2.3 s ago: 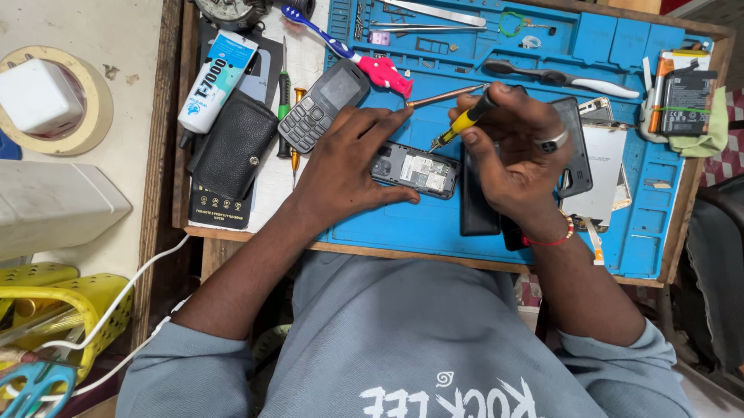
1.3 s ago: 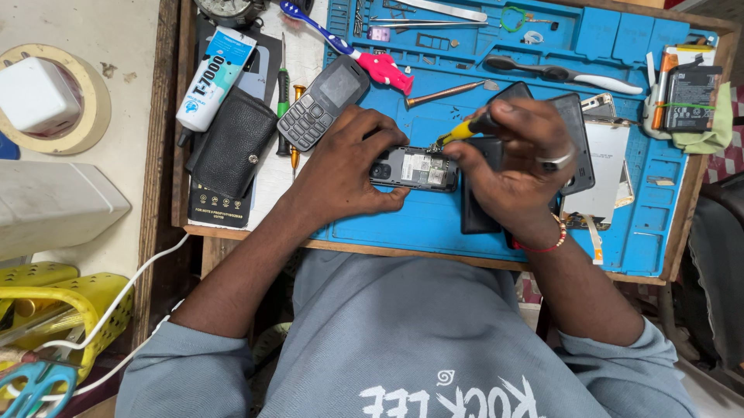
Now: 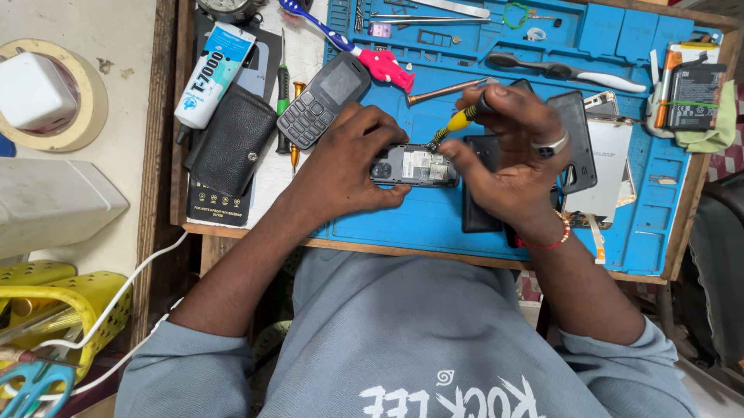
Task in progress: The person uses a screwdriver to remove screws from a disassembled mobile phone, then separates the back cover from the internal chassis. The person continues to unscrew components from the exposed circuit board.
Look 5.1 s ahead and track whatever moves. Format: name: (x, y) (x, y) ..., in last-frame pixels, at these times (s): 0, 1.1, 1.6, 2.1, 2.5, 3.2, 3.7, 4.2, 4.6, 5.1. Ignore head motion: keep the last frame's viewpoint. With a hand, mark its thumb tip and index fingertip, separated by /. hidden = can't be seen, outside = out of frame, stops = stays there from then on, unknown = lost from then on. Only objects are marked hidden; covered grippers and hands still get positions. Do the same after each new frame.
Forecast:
yellow and black screwdriver: (460, 120) (458, 130) (459, 116) (469, 107) (498, 89) (571, 90) (595, 115) (599, 119) (586, 120) (587, 123)
left hand: (405, 191)/(400, 142) (408, 191)/(406, 140) (408, 191)/(405, 143) (406, 191)/(403, 144) (430, 190)/(415, 138) (420, 152)/(422, 136) (447, 107)/(450, 103) (435, 126)/(432, 112) (385, 192)/(388, 140) (393, 184)/(391, 138)
right hand: (449, 151)/(493, 102) (468, 139)/(484, 115) (465, 124)/(491, 88) (477, 108)/(516, 69) (512, 76)/(566, 37) (596, 80)/(662, 44) (614, 108)/(661, 85) (623, 109)/(667, 87) (607, 112)/(655, 87) (609, 113)/(651, 93)

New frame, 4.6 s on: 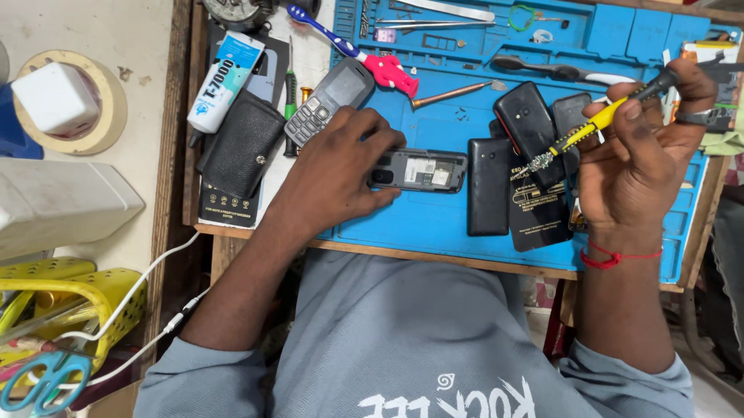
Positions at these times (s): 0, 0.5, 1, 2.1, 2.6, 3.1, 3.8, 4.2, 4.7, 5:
gray phone with open back: (418, 171) (414, 160) (418, 160) (408, 161) (421, 152) (425, 150) (427, 153) (425, 155) (423, 148) (424, 147)
left hand: (392, 195)/(396, 144) (400, 187)/(397, 141) (401, 189)/(400, 139) (409, 192)/(404, 141) (407, 186)/(414, 128) (416, 187)/(414, 120) (411, 189)/(411, 127) (409, 186)/(410, 128) (414, 181)/(404, 121) (416, 186)/(402, 128)
right hand: (620, 114)/(671, 88) (623, 115)/(668, 94) (617, 120)/(663, 97) (616, 119)/(660, 96) (613, 118)/(657, 95) (613, 118)/(656, 96) (617, 123)/(657, 96) (612, 124)/(654, 96) (611, 118)/(652, 94) (605, 116)/(644, 78)

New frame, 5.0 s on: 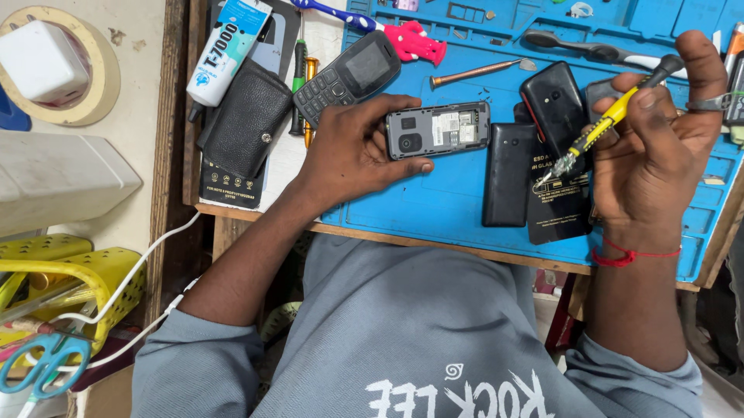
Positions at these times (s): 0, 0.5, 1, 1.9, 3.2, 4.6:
yellow and black screwdriver: (611, 116) (566, 136) (547, 166) (558, 172) (559, 137) (567, 125)
gray phone with open back: (437, 129) (438, 129) (436, 120) (438, 119) (443, 114) (446, 120)
left hand: (426, 170)/(414, 107) (433, 166)/(411, 114) (432, 154)/(409, 99) (433, 154)/(406, 104) (439, 160)/(397, 105) (436, 165)/(401, 109)
right hand: (633, 102)/(680, 62) (567, 134)/(608, 135) (522, 163)/(527, 150) (535, 163)/(534, 148) (539, 151)/(520, 114) (556, 129)/(562, 123)

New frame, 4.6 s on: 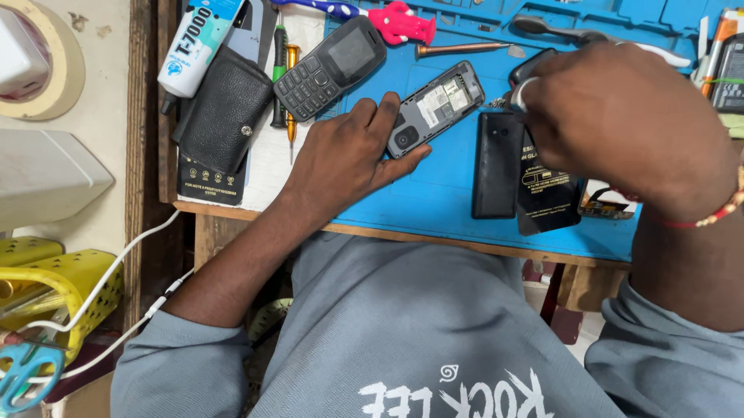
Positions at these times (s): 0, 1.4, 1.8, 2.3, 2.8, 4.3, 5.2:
yellow and black screwdriver: (556, 114) (554, 106) (546, 122) (544, 121) (531, 131) hidden (531, 132)
gray phone with open back: (434, 110) (433, 101) (438, 99) (433, 97) (415, 95) (414, 121) (407, 120)
left hand: (424, 156)/(388, 99) (454, 124)/(424, 74) (458, 120)/(422, 89) (456, 112)/(417, 72) (438, 79)/(427, 44) (441, 100)/(422, 87) (419, 59)/(425, 90)
right hand: (544, 119)/(550, 113) (537, 116)/(541, 108) (527, 128)/(523, 107) (517, 107)/(522, 101) (509, 124)/(512, 101) (496, 139)/(503, 136) (504, 135)/(488, 121)

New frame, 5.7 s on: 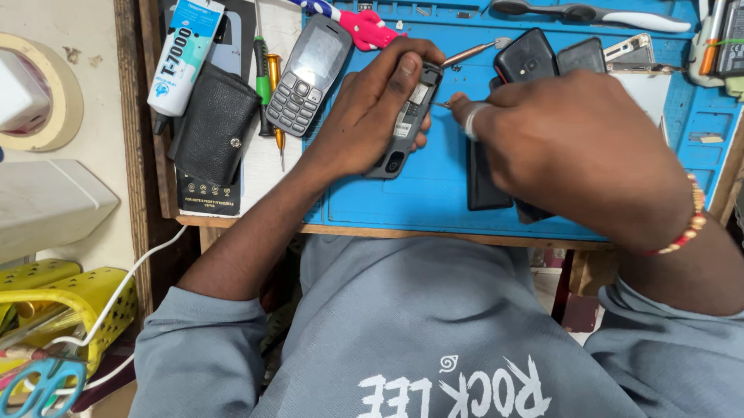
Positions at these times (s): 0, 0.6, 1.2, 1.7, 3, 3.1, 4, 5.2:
yellow and black screwdriver: (523, 123) (519, 116) (515, 109) (515, 107) (522, 120) (522, 123) (484, 149) (509, 138)
gray phone with open back: (403, 117) (405, 119) (393, 114) (389, 110) (396, 107) stops
left hand: (410, 60)/(440, 64) (418, 51)/(435, 68) (396, 41)/(427, 58) (375, 32)/(428, 49) (375, 34)/(434, 38) (380, 39)/(436, 41) (397, 54)/(434, 50) (373, 43)/(446, 41)
right hand: (491, 132)/(473, 110) (477, 120)/(488, 117) (481, 115)/(460, 98) (481, 111)/(462, 94) (495, 131)/(469, 112) (494, 137)/(464, 113) (473, 163)/(444, 120) (499, 146)/(476, 122)

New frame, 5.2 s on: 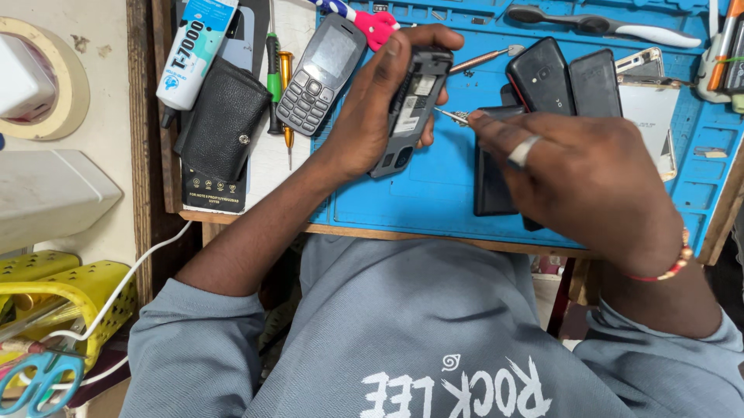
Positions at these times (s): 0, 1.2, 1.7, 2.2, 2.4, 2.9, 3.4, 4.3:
yellow and black screwdriver: (517, 145) (568, 170) (541, 171) (512, 171) (539, 150) (512, 142) (582, 60) (529, 171)
gray phone with open back: (410, 113) (416, 127) (421, 116) (418, 108) (421, 108) (415, 101) (423, 107) (423, 127)
left hand: (387, 45)/(457, 45) (406, 92)/(462, 113) (406, 80)/(459, 97) (396, 68)/(459, 78) (401, 71)/(459, 81) (388, 56)/(451, 58) (401, 66)/(461, 73) (404, 72)/(465, 100)
right hand: (506, 153)/(485, 128) (512, 154)/(514, 132) (483, 144)/(491, 134) (460, 131)/(457, 118) (475, 128)/(483, 114) (453, 110)/(462, 104) (500, 73)/(497, 76) (470, 130)/(475, 125)

